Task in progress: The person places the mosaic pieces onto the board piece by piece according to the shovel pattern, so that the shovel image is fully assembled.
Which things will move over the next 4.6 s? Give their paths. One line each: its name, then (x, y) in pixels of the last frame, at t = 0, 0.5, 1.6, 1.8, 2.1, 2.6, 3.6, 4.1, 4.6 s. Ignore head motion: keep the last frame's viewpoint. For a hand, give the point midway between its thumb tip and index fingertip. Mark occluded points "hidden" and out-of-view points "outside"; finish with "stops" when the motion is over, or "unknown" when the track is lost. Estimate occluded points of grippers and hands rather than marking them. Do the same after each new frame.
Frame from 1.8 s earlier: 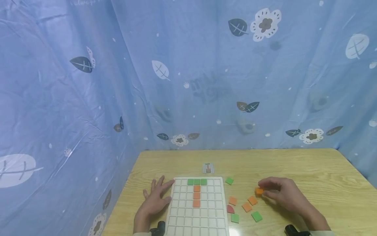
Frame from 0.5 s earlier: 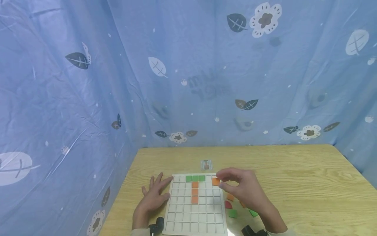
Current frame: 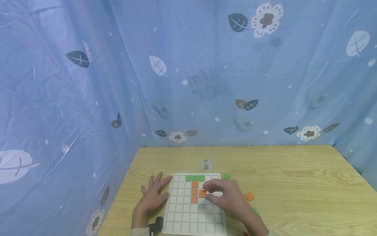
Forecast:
orange square tile: (203, 193) (197, 201) (195, 207) stops
right hand: (206, 195) (199, 202) (195, 208) (194, 209) (194, 209) (196, 204) (232, 188) (249, 186) (253, 190)

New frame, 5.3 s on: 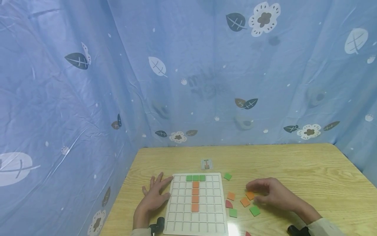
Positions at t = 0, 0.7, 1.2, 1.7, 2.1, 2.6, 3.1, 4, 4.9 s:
orange square tile: (250, 195) (250, 195) (249, 194) (249, 194) (249, 194) (248, 189) (230, 184) (207, 196) (204, 205)
right hand: (251, 195) (251, 197) (250, 197) (249, 195) (250, 195) (249, 189) (232, 185) (209, 198) (204, 206)

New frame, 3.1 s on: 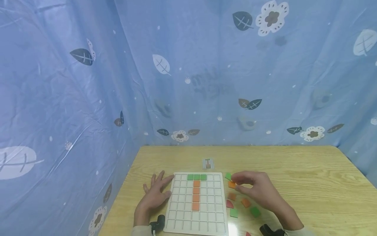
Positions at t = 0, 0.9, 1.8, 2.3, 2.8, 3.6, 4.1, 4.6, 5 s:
orange square tile: (232, 185) (209, 196) (204, 205) stops
right hand: (234, 186) (211, 197) (205, 205) (204, 207) (203, 208) (203, 207) (203, 207) (209, 200) (227, 198)

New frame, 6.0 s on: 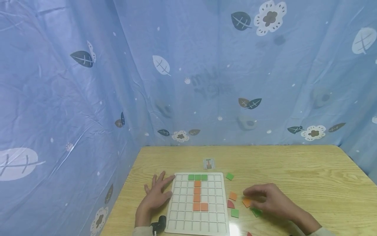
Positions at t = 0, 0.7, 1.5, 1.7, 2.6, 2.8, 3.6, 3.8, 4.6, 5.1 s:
orange square tile: (247, 203) (247, 203) (247, 202) (246, 202) (245, 202) (244, 202) (233, 196) (221, 196) (195, 199) (192, 202)
right hand: (247, 202) (247, 203) (247, 202) (246, 202) (246, 203) (246, 203) (234, 198) (224, 198) (198, 200) (191, 204)

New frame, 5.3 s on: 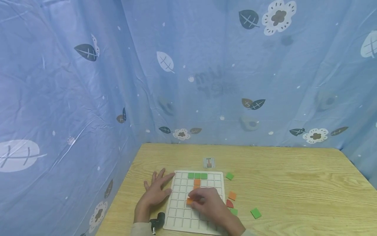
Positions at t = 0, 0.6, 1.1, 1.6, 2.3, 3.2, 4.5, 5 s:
right hand: (190, 203) (187, 205) (187, 205) (196, 200) (230, 187) (236, 195) stops

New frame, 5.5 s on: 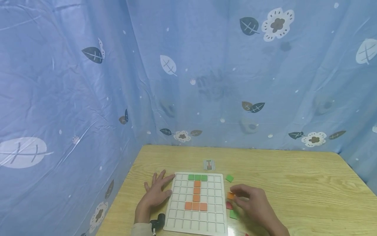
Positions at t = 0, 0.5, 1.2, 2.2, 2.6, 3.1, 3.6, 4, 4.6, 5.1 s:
orange square tile: (232, 195) (219, 199) (203, 209) (196, 214) stops
right hand: (233, 197) (221, 200) (205, 210) (196, 216) (195, 216) (196, 214) (211, 190) (227, 172) (233, 169) (232, 175)

